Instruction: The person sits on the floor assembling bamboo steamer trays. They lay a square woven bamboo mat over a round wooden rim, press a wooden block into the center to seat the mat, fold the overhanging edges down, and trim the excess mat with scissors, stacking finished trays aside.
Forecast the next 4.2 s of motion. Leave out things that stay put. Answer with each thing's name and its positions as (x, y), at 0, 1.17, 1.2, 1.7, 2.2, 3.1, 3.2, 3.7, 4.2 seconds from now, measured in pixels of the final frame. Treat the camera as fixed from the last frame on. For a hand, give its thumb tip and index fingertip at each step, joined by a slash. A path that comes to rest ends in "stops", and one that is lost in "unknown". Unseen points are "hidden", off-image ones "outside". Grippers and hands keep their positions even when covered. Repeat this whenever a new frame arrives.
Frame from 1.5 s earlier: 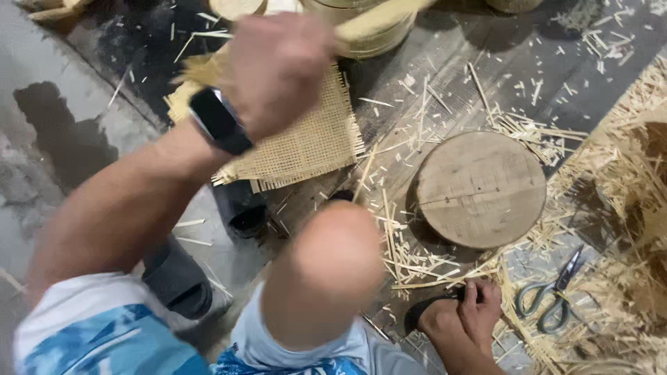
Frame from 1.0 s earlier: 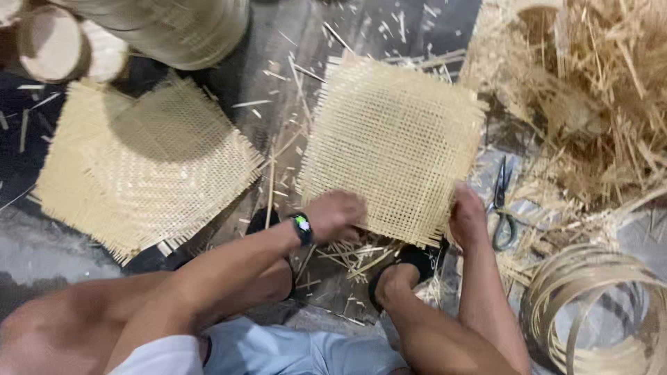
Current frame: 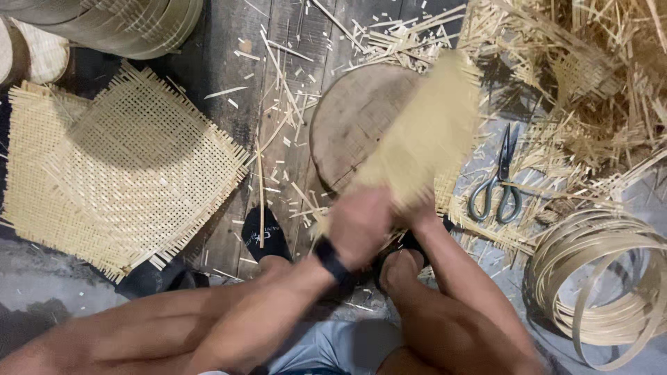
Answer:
square woven bamboo mat: (417, 146) (379, 139) stops
thin bamboo hoop: (619, 306) (619, 306) (619, 306) (622, 336) (629, 224) (448, 201) (438, 202) (439, 178) (378, 142)
left hand: (375, 197)/(377, 195) (369, 198)/(363, 149) (366, 199)/(361, 150) (359, 207)/(353, 157) (394, 110)/(398, 114) (323, 99)/(313, 134) (314, 97)/(310, 133) (296, 104)/(305, 131) (306, 126)/(302, 112)
right hand: (376, 183)/(383, 155) (535, 217)/(569, 213) (557, 236)/(587, 236) (577, 317)/(584, 314) (665, 339)/(642, 314) (575, 131)/(557, 161) (577, 141)/(540, 163) (581, 142)/(538, 161) (445, 146)/(452, 133)

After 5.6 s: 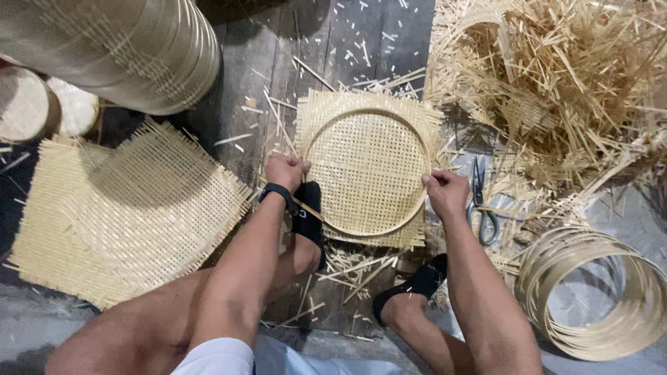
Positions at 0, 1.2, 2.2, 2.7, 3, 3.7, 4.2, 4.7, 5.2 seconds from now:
square woven bamboo mat: (367, 169) (365, 183) (351, 193) (353, 193) (356, 191) (365, 165) (364, 177) (382, 172) (371, 192)
thin bamboo hoop: (367, 171) (354, 194) (346, 195) (352, 195) (359, 192) (365, 165) (364, 177) (381, 175) (370, 195)
round wooden block: hidden hidden hidden hidden hidden hidden hidden (381, 175) (370, 193)
left hand: (312, 161)/(304, 164) (363, 126)/(363, 119) (371, 125)/(357, 136) (318, 127)/(308, 135) (317, 124)/(314, 151) (294, 150)/(289, 153) (297, 138)/(297, 162) (304, 136)/(320, 145) (352, 197)/(327, 164)
right hand: (424, 174)/(430, 172) (331, 245)/(336, 202) (408, 149)/(397, 168) (330, 123)/(348, 141) (332, 117)/(352, 132) (511, 196)/(510, 201) (433, 158)/(413, 168) (456, 170)/(435, 175) (378, 183)/(390, 151)

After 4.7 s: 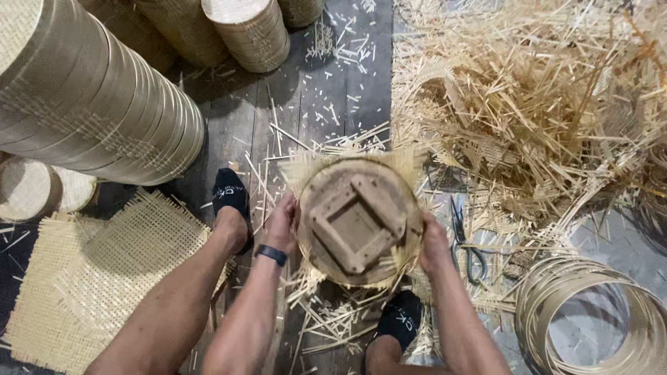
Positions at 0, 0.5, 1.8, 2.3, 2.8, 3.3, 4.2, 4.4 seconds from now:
square woven bamboo mat: (360, 219) (351, 238) (343, 253) (343, 237) (350, 240) (348, 238) (338, 244) (339, 245)
thin bamboo hoop: (360, 221) (351, 242) (342, 255) (342, 239) (349, 242) (347, 240) (339, 247) (340, 248)
round wooden block: (360, 221) (351, 239) (341, 254) (342, 239) (349, 242) (347, 240) (339, 247) (340, 248)
metal scissors: (462, 245) (462, 245) (462, 245) (446, 292) (425, 241) (414, 224) (425, 241) (410, 226)
left hand: (282, 192)/(300, 198) (336, 245)/(307, 215) (374, 262)/(354, 222) (375, 257)/(367, 214) (371, 271)/(375, 226) (357, 276)/(378, 237) (363, 284)/(358, 235) (361, 285)/(358, 237)
right hand: (430, 210)/(412, 216) (356, 230)/(363, 198) (446, 276)/(471, 267) (428, 297)/(437, 291) (427, 255)/(442, 245) (426, 241)/(434, 234) (422, 248)/(434, 235) (413, 248)/(427, 230)

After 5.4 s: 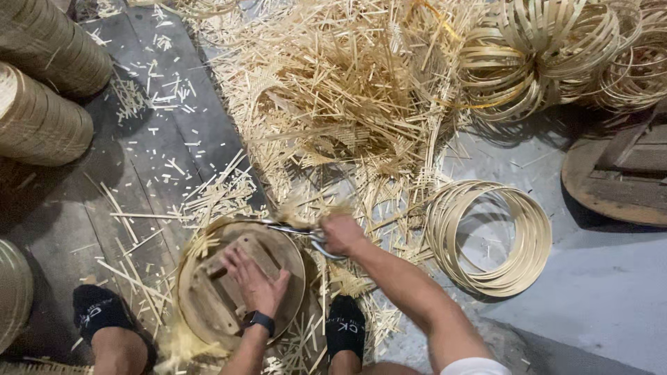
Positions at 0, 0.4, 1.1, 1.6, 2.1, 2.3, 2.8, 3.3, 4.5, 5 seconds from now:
square woven bamboo mat: (240, 281) (239, 281) (237, 277) (240, 271) (245, 268) (243, 270) (246, 273) hidden hidden hidden
metal scissors: (307, 232) (311, 232) (291, 227) (303, 225) (303, 218) (303, 215) (296, 224) (305, 227) (296, 226) (417, 292)
left hand: (287, 268)/(234, 246) (282, 284)/(245, 246) (276, 304)/(262, 254) (293, 261)/(245, 250) (296, 288)/(260, 255) (293, 292)/(260, 256) (278, 314)/(267, 267) (265, 326)/(267, 287) (248, 343)/(261, 319) (266, 339)/(261, 319)
right hand: (318, 242)/(327, 228) (314, 235)/(322, 225) (309, 234)/(309, 228) (326, 225)/(328, 225) (318, 225)/(326, 218) (313, 215)/(319, 216) (317, 227)/(320, 218) (322, 233)/(330, 223) (304, 228)/(307, 217) (426, 294)/(430, 288)

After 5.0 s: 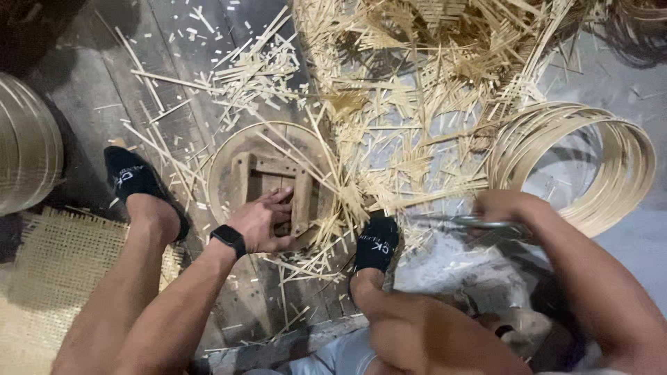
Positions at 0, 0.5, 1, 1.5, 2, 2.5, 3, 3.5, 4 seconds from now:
thin bamboo hoop: (274, 187) (274, 187) (281, 188) (278, 187) (280, 183) (281, 181) (288, 157) (288, 154) (246, 122)
round wooden block: (274, 189) (274, 189) (274, 189) (274, 189) (274, 189) (274, 189) (279, 163) (279, 161) (236, 146)
metal scissors: (464, 223) (491, 47) (430, 125) stops
left hand: (295, 237)/(292, 215) (363, 180)/(359, 181) (306, 82)/(284, 84) (301, 115)/(292, 111) (308, 114)/(296, 107) (236, 132)/(226, 136) (246, 189)/(242, 190) (273, 201)/(273, 204) (244, 182)/(230, 168)
right hand: (470, 225)/(474, 220) (486, 60)/(499, 63) (382, 175)/(407, 147) (372, 132)/(373, 122) (332, 160)/(339, 162) (337, 169)/(341, 166) (340, 163)/(348, 167) (342, 164)/(345, 168) (313, 134)/(307, 118)

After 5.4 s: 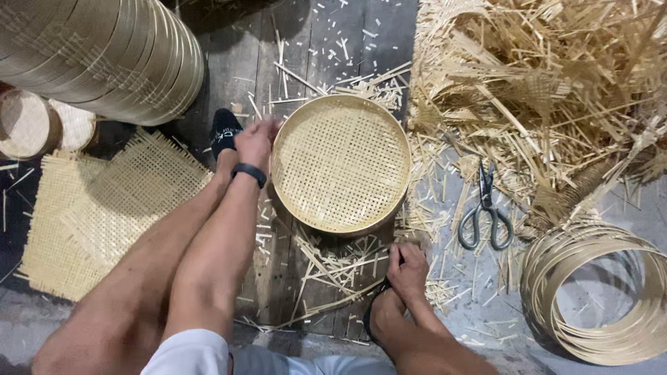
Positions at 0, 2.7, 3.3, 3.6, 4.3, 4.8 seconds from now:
square woven bamboo mat: (141, 198) (141, 198) (77, 192) (245, 139) (347, 176) (393, 202)
right hand: (393, 247)/(395, 250) (397, 230)/(398, 231) (400, 229)/(400, 231) (418, 218)/(411, 216) (393, 199)/(417, 186) (346, 217)/(353, 189)

